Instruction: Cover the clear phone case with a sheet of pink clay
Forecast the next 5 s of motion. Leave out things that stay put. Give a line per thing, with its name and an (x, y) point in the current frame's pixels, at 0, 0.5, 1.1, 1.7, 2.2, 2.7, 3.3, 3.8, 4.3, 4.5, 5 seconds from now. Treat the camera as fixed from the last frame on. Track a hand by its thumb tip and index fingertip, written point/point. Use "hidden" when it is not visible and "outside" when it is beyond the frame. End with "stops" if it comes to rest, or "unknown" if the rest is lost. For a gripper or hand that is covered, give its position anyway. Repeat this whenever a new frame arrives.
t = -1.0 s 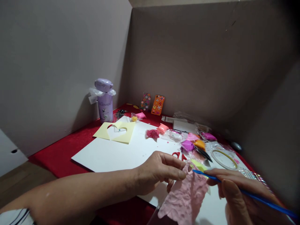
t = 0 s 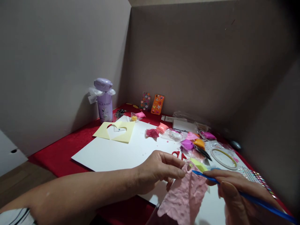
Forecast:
clear phone case with pink clay sheet: (180, 200) (180, 200) (181, 200) (180, 199) (179, 200) (179, 200) (179, 199) (180, 200) (183, 200) (188, 200) (189, 202)
blue plastic sculpting tool: (240, 193) (240, 193) (238, 180) (234, 176) (234, 176) (234, 174) (232, 173) (230, 176) (231, 178) (240, 180) (234, 188)
right hand: (220, 184)/(218, 181) (220, 186)/(218, 183) (229, 175)/(222, 173) (228, 170)/(220, 172) (229, 171)/(222, 174) (230, 171)/(223, 171) (227, 168)/(220, 169) (224, 171)/(218, 175) (224, 173)/(219, 176) (231, 174)/(227, 175) (218, 182)/(216, 181)

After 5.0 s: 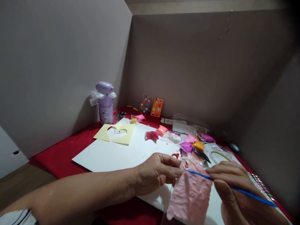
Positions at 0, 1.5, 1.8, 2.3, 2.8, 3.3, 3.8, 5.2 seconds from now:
clear phone case with pink clay sheet: (188, 201) (188, 186) (184, 179) (165, 142) (176, 155) (180, 174) (178, 178) (180, 180)
blue plastic sculpting tool: (230, 186) (211, 181) (222, 175) (195, 169) (192, 173) hidden hidden hidden
left hand: (187, 175)/(187, 171) (182, 164)/(178, 164) (177, 156)/(178, 154) (157, 125)/(158, 124) (170, 137)/(170, 135) (181, 148)/(176, 150) (179, 153)/(173, 152) (177, 156)/(173, 154)
right hand: (215, 181)/(213, 179) (204, 175)/(203, 176) (214, 171)/(213, 169) (194, 167)/(187, 160) (205, 162)/(196, 150) (189, 162)/(184, 162) (187, 166)/(183, 165) (188, 164)/(182, 162)

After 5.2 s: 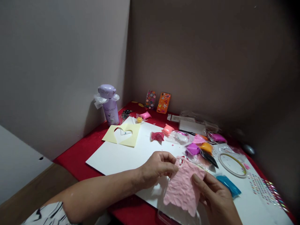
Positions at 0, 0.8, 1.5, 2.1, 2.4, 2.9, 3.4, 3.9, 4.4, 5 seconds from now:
clear phone case with pink clay sheet: (182, 193) (183, 193) (183, 193) (183, 193) (183, 192) (182, 195) (180, 199) (178, 200) stops
left hand: (181, 171)/(176, 166) (181, 171)/(176, 166) (178, 174)/(177, 166) (184, 166)/(178, 166) (184, 162)/(182, 169) (185, 163)/(183, 172) (187, 167)/(186, 175) (186, 167)/(188, 173) (187, 169)/(188, 175) (187, 168)/(185, 175)
right hand: (192, 176)/(187, 169) (193, 177)/(189, 170) (192, 177)/(189, 173) (192, 176)/(187, 171) (192, 177)/(191, 177) (204, 190)/(199, 173) (191, 189)/(191, 171) (194, 189)/(192, 173) (194, 188)/(193, 173) (196, 190)/(195, 177)

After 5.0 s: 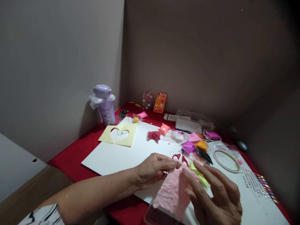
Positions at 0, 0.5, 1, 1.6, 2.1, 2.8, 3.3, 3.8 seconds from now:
right hand: (190, 185)/(188, 172) (189, 184)/(187, 171) (188, 186)/(185, 173) (185, 188)/(183, 175) (189, 189)/(185, 177) (185, 190)/(183, 177) (189, 188)/(186, 176) (190, 187)/(188, 175)

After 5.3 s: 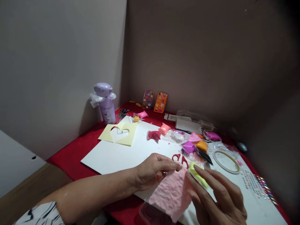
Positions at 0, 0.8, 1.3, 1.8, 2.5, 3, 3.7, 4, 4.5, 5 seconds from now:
clear phone case with pink clay sheet: (168, 198) (168, 199) (168, 197) (168, 199) (168, 199) (168, 199) (165, 197) (167, 193) (176, 198) (174, 201)
left hand: (182, 166)/(179, 173) (183, 167)/(179, 174) (182, 167)/(179, 173) (182, 167)/(181, 172) (183, 169)/(183, 173) (182, 168)/(181, 173) (182, 165)/(176, 172) (182, 163)/(177, 171) (185, 171)/(187, 174) (186, 177)/(191, 179)
right hand: (193, 187)/(190, 177) (192, 186)/(188, 176) (194, 187)/(188, 174) (191, 187)/(188, 175) (196, 188)/(191, 179) (191, 187)/(189, 178) (187, 185)/(186, 175) (194, 189)/(188, 177) (202, 188)/(196, 173) (204, 192)/(195, 179)

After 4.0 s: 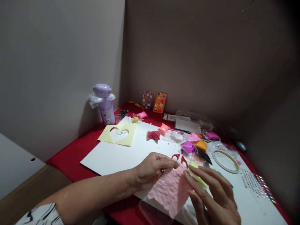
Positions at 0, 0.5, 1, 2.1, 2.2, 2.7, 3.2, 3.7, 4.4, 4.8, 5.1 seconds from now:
clear phone case with pink clay sheet: (167, 194) (176, 198) (174, 201) (171, 197) (172, 198) (173, 200) (173, 204) (174, 203) (173, 201) (173, 204) (173, 205)
left hand: (181, 164)/(177, 172) (184, 171)/(186, 175) (186, 177)/(191, 180) (184, 173)/(185, 178) (184, 174)/(186, 177) (185, 176)/(188, 179) (185, 178)/(187, 183) (187, 177)/(187, 181) (184, 176)/(187, 181) (186, 180)/(188, 185) (187, 183)/(188, 186)
right hand: (194, 190)/(188, 177) (201, 189)/(196, 173) (204, 193)/(195, 180) (204, 189)/(192, 174) (204, 186)/(193, 175) (199, 191)/(193, 179) (202, 197)/(194, 183) (223, 213)/(195, 185) (234, 213)/(198, 182) (221, 211)/(193, 178) (219, 216)/(194, 185)

